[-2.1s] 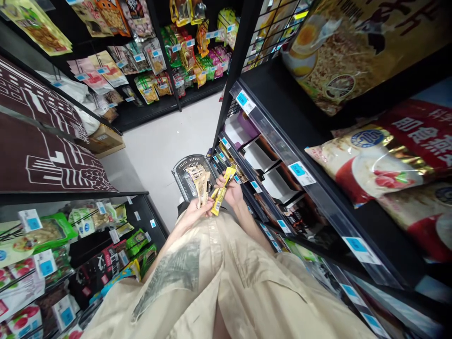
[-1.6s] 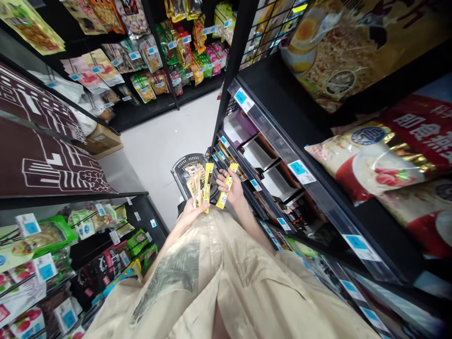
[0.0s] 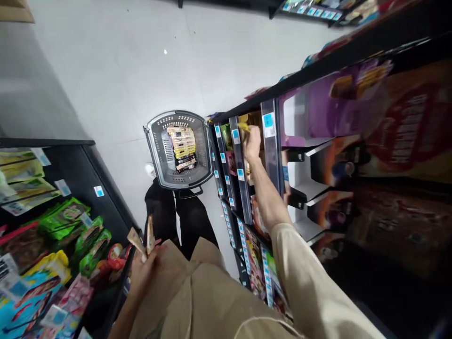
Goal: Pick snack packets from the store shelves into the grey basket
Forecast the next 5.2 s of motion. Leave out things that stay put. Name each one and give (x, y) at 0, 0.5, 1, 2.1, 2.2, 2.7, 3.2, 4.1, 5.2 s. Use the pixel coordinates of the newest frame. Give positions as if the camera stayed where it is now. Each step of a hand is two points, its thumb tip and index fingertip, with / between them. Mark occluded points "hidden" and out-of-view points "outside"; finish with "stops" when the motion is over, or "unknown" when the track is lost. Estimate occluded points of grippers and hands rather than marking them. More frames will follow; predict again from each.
beige stick sachet: hidden (159, 229) (175, 207) (279, 311) (286, 324) outside outside (282, 295) (251, 166)
beige stick sachet: hidden (146, 238) (160, 215) (213, 308) (222, 338) outside outside outside (174, 252)

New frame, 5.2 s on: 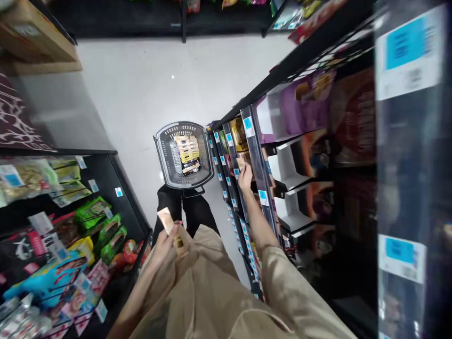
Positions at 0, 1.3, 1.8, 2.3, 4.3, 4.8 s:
beige stick sachet: (170, 229) (215, 180) (248, 169) (243, 162) hidden hidden
left hand: (178, 225)/(181, 227) (205, 187)/(206, 187) (192, 194)/(194, 195) (181, 196)/(183, 194) (171, 180)/(172, 182) (175, 176)/(176, 177)
right hand: (243, 167)/(241, 164) (221, 180)/(216, 178) (250, 168)/(250, 165) (243, 164)/(247, 163) (189, 165)/(193, 168) (187, 166)/(189, 167)

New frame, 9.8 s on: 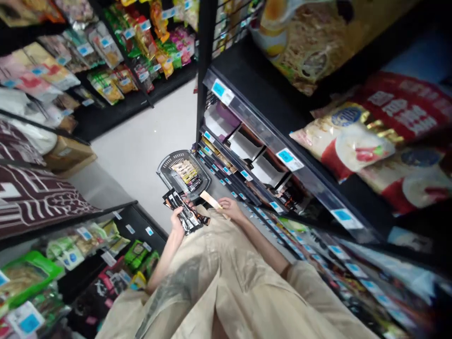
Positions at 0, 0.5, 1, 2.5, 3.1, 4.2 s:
bunch of black stick sachets: (186, 212) (182, 230) (188, 226) (166, 231) (180, 228) (206, 223)
beige stick sachet: (213, 202) (226, 163) (226, 164) hidden hidden hidden
black and purple stick sachet: hidden hidden hidden (187, 232) (215, 228) hidden
left hand: (184, 207)/(188, 199) (181, 224)/(181, 218) (187, 220)/(187, 216) (171, 229)/(175, 219) (187, 226)/(188, 217) (211, 217)/(209, 209)
right hand: (215, 209)/(218, 202) (223, 165)/(226, 163) (224, 166)/(226, 165) (187, 227)/(183, 230) (211, 237)/(217, 228) unknown

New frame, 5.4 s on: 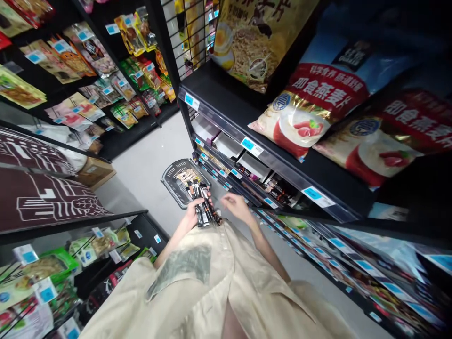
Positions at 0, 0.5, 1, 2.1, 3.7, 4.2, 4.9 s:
bunch of black stick sachets: (202, 205) (199, 200) (203, 194) (210, 191) hidden (207, 197) (199, 195)
black coffee stick sachet: hidden hidden (220, 191) (238, 190) (277, 185) hidden hidden
left hand: (206, 200)/(210, 191) (203, 194)/(209, 188) (207, 188)/(209, 181) (220, 187)/(213, 184) unknown
right hand: (222, 198)/(222, 199) (203, 213)/(210, 205) (221, 195)/(229, 189) (241, 190)/(241, 190) (271, 180)/(270, 180) (226, 198)/(226, 195) (224, 195)/(226, 190)

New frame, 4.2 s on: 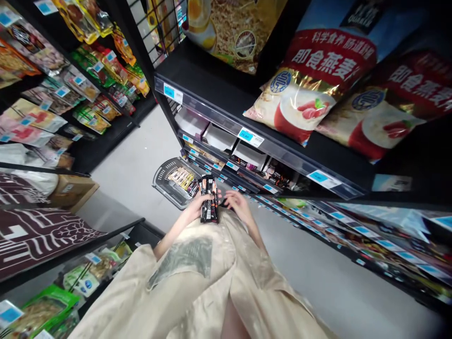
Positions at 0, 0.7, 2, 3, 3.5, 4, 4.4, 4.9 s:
black and orange stick sachet: hidden (218, 190) (228, 177) (245, 199) (288, 180) hidden hidden hidden
left hand: (216, 198)/(215, 189) (207, 192)/(202, 189) (219, 200)/(214, 196) (214, 197)/(213, 195) (218, 196)/(216, 194) (219, 194)/(216, 193) (218, 196)/(216, 192) (220, 199)/(215, 190)
right hand: (229, 197)/(228, 193) (227, 195)/(228, 188) (236, 173)/(226, 177) (249, 195)/(254, 197) (291, 173)/(289, 179) (270, 170)/(270, 169) (238, 183)/(236, 182) (208, 193)/(214, 182)

